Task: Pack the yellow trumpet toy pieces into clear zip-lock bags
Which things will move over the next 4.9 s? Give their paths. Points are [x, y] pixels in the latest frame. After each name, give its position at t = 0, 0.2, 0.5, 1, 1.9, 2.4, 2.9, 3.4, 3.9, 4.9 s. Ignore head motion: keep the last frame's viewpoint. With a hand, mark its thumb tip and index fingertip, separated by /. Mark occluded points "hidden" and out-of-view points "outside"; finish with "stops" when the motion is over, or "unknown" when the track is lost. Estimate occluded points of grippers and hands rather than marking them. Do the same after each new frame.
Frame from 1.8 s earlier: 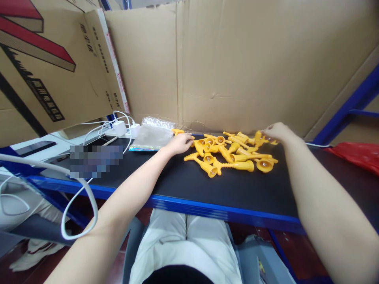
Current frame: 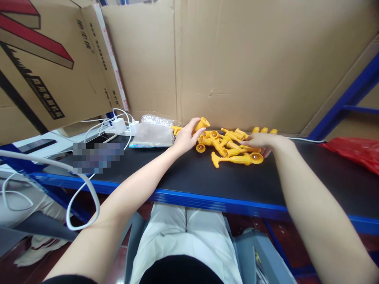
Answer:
yellow trumpet-shaped body: [201, 124] [208, 129] [213, 135] [213, 136] [213, 135] [213, 136] [213, 136] [214, 137] [216, 137] hidden
yellow T-handle screw piece: hidden hidden hidden hidden [196, 136] [196, 136] [196, 136] [196, 136] [190, 129] [176, 118]
left hand: [204, 130]/[202, 120] [206, 135]/[210, 124] [209, 144]/[215, 139] [204, 136]/[206, 136] [199, 138]/[199, 133] [200, 139]/[199, 134] [200, 139]/[198, 133] [199, 140]/[198, 134] [193, 136]/[195, 132] [182, 127]/[180, 118]
right hand: [240, 144]/[247, 145] [237, 138]/[244, 136] [215, 131]/[210, 133] [210, 139]/[207, 134] [212, 139]/[210, 133] [213, 140]/[214, 135] [212, 139]/[211, 136] [212, 140]/[213, 139] [214, 140]/[211, 134] [218, 137]/[215, 132]

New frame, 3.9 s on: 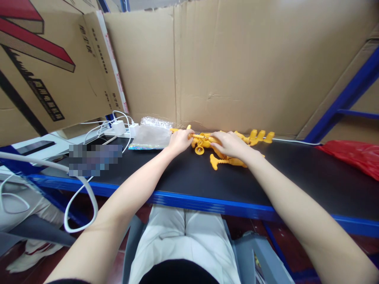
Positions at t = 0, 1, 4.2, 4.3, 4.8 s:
yellow T-handle screw piece: [189, 131] [176, 120] [175, 131] stops
yellow trumpet-shaped body: hidden hidden [252, 136] [247, 132] [246, 116]
left hand: [192, 138]/[194, 134] [181, 129]/[180, 120] [186, 138]/[190, 139] [186, 138]/[190, 139] [198, 135]/[199, 125]
right hand: [213, 142]/[210, 137] [216, 139]/[214, 134] [246, 145]/[252, 145] [249, 142]/[253, 141] [231, 124]/[232, 122]

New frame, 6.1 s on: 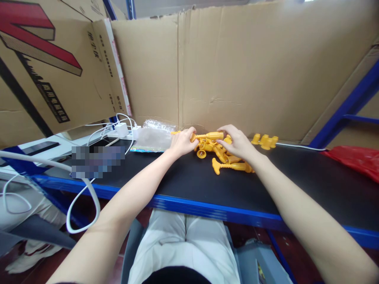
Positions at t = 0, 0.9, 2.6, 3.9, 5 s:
yellow trumpet-shaped body: [216, 136] [214, 142] [275, 144] [272, 143] [272, 143]
yellow T-handle screw piece: [194, 137] [195, 140] [185, 131] [184, 130] [177, 133]
left hand: [195, 140]/[196, 133] [197, 144]/[198, 137] [185, 138]/[188, 134] [182, 137]/[188, 133] [186, 139]/[191, 137]
right hand: [218, 141]/[216, 133] [214, 144]/[211, 140] [271, 153]/[271, 153] [265, 153]/[264, 151] [263, 152]/[263, 150]

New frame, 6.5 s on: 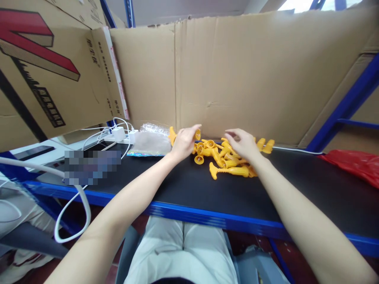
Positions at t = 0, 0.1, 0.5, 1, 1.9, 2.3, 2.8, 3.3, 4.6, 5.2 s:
yellow trumpet-shaped body: [197, 135] [202, 140] [207, 140] [212, 136] [212, 138] [213, 138] [213, 136] [212, 143] [268, 146] [267, 147]
yellow T-handle screw piece: [172, 135] [176, 135] [180, 134] [190, 133] [191, 137] [191, 137] [191, 140] [193, 142] [181, 137] [181, 132]
left hand: [192, 135]/[202, 121] [199, 142]/[210, 129] [201, 141]/[210, 132] [194, 137]/[194, 123] [192, 139]/[194, 127] [193, 141]/[194, 128] [195, 143]/[195, 136] [195, 147]/[196, 137] [182, 138]/[183, 137] [186, 141]/[185, 133]
right hand: [227, 136]/[225, 132] [210, 145]/[209, 138] [207, 146]/[210, 140] [214, 142]/[217, 136] [216, 140]/[218, 136] [216, 140]/[217, 135] [220, 140]/[215, 132] [215, 146]/[211, 141] [263, 155]/[266, 156] [262, 156]/[261, 155]

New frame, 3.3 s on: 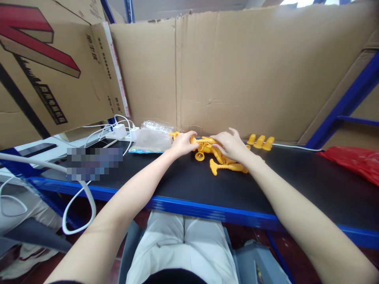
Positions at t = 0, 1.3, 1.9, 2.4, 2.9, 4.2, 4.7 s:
yellow trumpet-shaped body: [212, 140] [268, 144] [266, 144] [266, 144] [266, 144] hidden hidden
yellow T-handle screw piece: [193, 140] [182, 135] [182, 129] [181, 135] [181, 135] hidden hidden
yellow trumpet-shaped body: hidden hidden hidden hidden hidden [250, 130] [214, 134]
yellow T-handle screw piece: hidden hidden hidden hidden hidden [238, 134] [194, 129]
left hand: [196, 145]/[196, 135] [182, 136]/[183, 135] [186, 139]/[186, 131] [187, 145]/[190, 138] [190, 145]/[191, 143] [193, 138]/[199, 129] [198, 136]/[199, 128]
right hand: [215, 143]/[211, 138] [262, 152]/[265, 154] [261, 154]/[261, 153] [261, 154]/[261, 152] [259, 154]/[259, 152] [249, 133]/[243, 127] [218, 139]/[214, 131]

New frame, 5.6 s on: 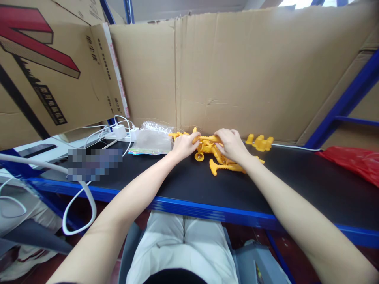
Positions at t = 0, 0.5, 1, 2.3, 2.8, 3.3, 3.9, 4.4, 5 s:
yellow trumpet-shaped body: [214, 139] [214, 140] [213, 139] [223, 137] [276, 136] [271, 145] stops
yellow T-handle screw piece: [195, 134] [195, 134] [194, 134] [191, 134] [180, 130] [180, 131] [180, 136] stops
left hand: [198, 140]/[199, 136] [198, 141]/[200, 136] [197, 140]/[199, 136] [194, 138]/[194, 134] [182, 134]/[184, 131] [183, 135]/[183, 131] [185, 146]/[188, 138] [187, 144]/[189, 144] [193, 145]/[186, 149]
right hand: [215, 143]/[213, 138] [213, 143]/[212, 138] [214, 142]/[211, 137] [219, 139]/[219, 134] [272, 135]/[279, 132] [270, 153]/[271, 149] [258, 151]/[260, 149] [237, 149]/[243, 149] [235, 148]/[238, 150]

